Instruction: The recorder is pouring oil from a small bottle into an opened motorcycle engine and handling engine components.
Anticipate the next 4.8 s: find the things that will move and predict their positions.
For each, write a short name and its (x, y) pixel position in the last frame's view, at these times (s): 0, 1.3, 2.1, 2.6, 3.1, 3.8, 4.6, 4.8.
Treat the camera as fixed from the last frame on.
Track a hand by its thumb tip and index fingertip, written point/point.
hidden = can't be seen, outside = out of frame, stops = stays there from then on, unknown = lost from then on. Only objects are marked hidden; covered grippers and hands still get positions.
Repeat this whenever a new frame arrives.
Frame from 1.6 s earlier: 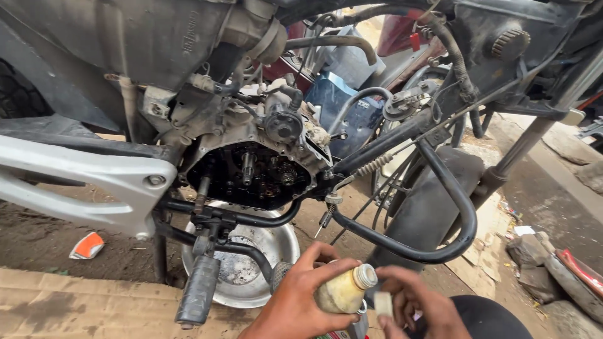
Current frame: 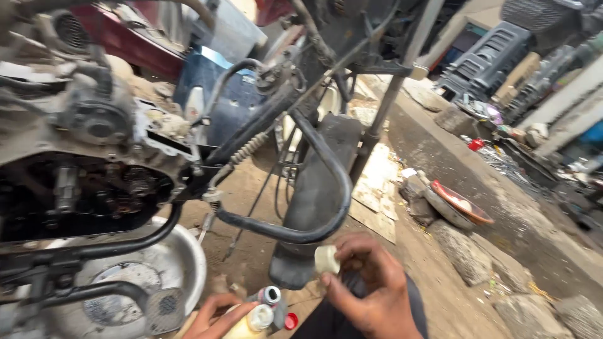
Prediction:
small yellowish plastic bottle: (249, 326) hidden hidden outside outside stops
cream bottle cap: (326, 260) hidden hidden outside outside hidden hidden hidden
grey engine oil bottle: (270, 307) (270, 307) (270, 307) (270, 307) (270, 307) (283, 329) (302, 315) (304, 319)
red screw cap: (290, 321) (290, 321) (290, 321) (290, 321) (290, 321) (290, 321) (325, 309) (314, 297)
right hand: (332, 275)/(345, 255) (413, 195)/(411, 189) (336, 262)/(336, 242) outside outside (358, 337)/(356, 330) (339, 306)/(346, 300) (333, 290)/(344, 295)

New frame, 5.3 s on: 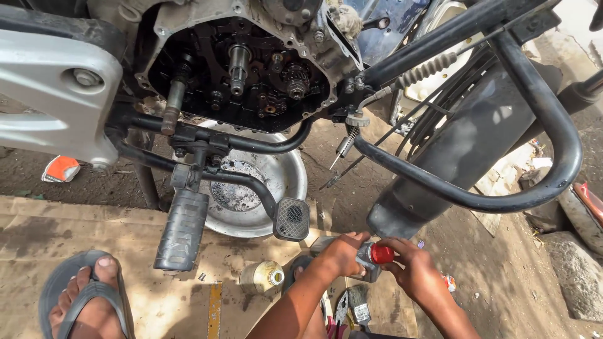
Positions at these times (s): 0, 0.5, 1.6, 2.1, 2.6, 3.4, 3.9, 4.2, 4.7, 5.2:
right hand: (381, 266)/(379, 244) (380, 263)/(379, 239) (385, 267)/(379, 250) (376, 269)/(376, 240) (386, 263)/(383, 246) (373, 242)/(390, 252) (383, 264)/(379, 245) (376, 248)/(388, 257) (392, 252)/(402, 280) (386, 238)/(390, 260)

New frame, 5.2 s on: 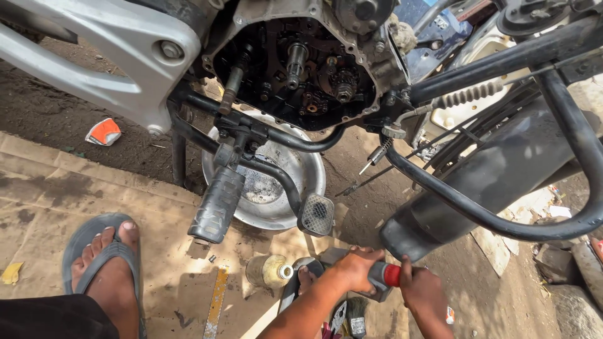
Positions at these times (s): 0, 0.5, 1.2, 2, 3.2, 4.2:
grey engine oil bottle: (373, 276) (372, 275) (374, 271) (382, 276) (411, 286) (411, 286)
red screw cap: (393, 275) hidden hidden hidden (444, 283) (444, 283)
left hand: (372, 293)/(383, 255) (377, 290)/(380, 253) (377, 289)/(375, 247) (385, 289)/(375, 256) (363, 272)/(362, 256) (487, 259)/(485, 240)
right hand: (403, 257)/(403, 280) (385, 262)/(386, 247) (386, 251)/(390, 247) (390, 258)/(396, 249) outside (591, 319)/outside

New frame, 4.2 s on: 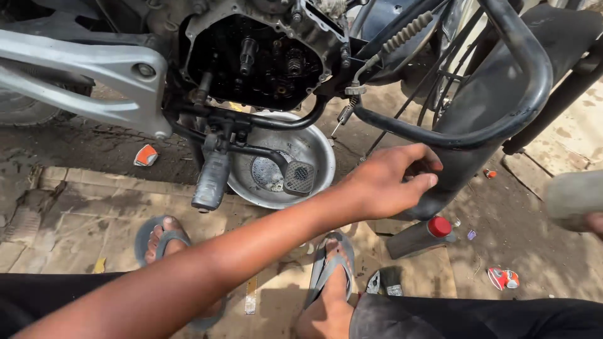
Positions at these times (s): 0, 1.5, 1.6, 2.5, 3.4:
white squeeze bottle with red nozzle: (577, 200) hidden hidden (287, 301) (305, 304)
right hand: (540, 214)/(574, 178) (305, 311)/(306, 304) (306, 310)/(308, 304) (302, 300)/(305, 297) (318, 299)/(310, 291)

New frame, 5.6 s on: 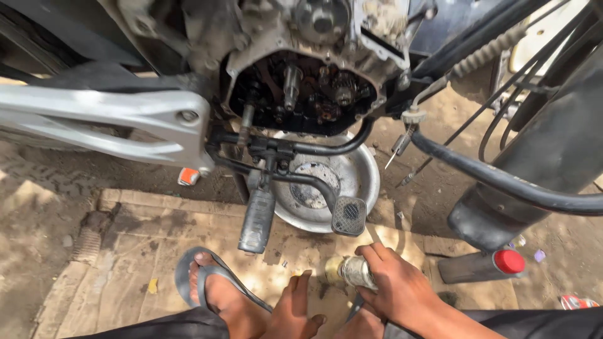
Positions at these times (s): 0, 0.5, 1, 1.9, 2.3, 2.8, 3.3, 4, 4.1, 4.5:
small yellowish plastic bottle: (330, 271) hidden hidden (324, 176) (332, 180) (335, 176) (330, 177) (312, 147) (311, 149) (298, 155)
white squeeze bottle with red nozzle: (358, 272) (391, 243) (457, 184) outside outside outside outside (559, 40) (570, 22) outside

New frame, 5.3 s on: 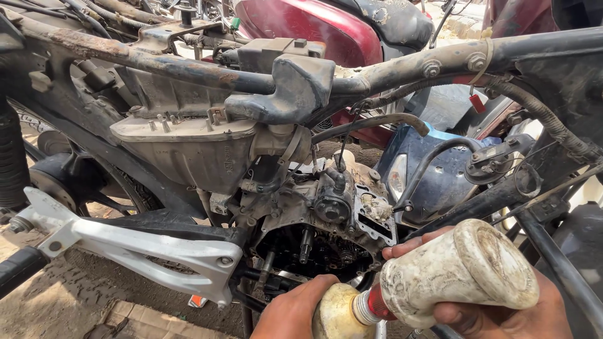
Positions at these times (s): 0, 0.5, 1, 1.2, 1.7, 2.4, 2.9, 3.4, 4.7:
small yellowish plastic bottle: (343, 315) (342, 317) (343, 321) (346, 326) (355, 326) outside outside outside hidden
white squeeze bottle with red nozzle: (448, 275) (434, 271) (433, 269) (427, 254) (423, 249) (456, 272) outside outside outside
left hand: (341, 325)/(329, 274) (343, 328)/(331, 277) (339, 333)/(332, 280) outside/(337, 285) outside/(341, 290) outside/(338, 325) outside outside outside
right hand: (437, 299)/(425, 249) (426, 300)/(417, 235) (428, 295)/(419, 230) (439, 262)/(429, 219) (438, 245)/(425, 213) (475, 281)/(472, 236) outside/(413, 335) outside outside

